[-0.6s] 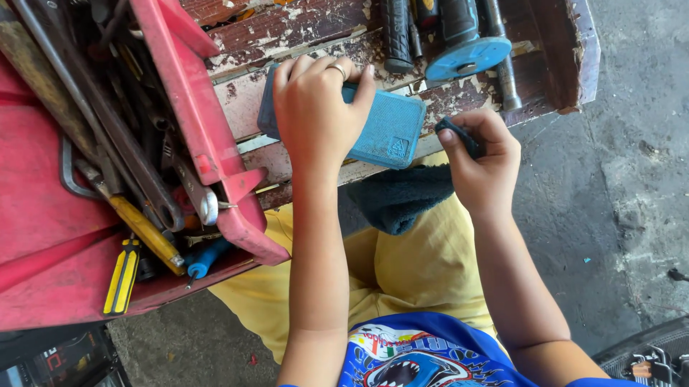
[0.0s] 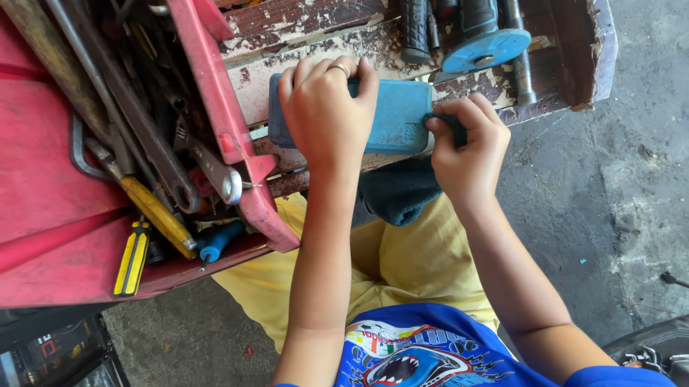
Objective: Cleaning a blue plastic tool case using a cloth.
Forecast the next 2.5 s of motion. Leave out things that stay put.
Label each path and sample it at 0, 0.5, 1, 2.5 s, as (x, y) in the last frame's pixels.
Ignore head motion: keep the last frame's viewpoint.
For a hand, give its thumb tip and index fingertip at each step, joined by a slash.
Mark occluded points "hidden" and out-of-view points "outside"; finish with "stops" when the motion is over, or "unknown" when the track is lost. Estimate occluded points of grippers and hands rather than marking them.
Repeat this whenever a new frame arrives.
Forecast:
right hand: (441, 120)/(435, 121) (436, 145)/(429, 145) (434, 134)/(434, 137) (432, 92)/(438, 92)

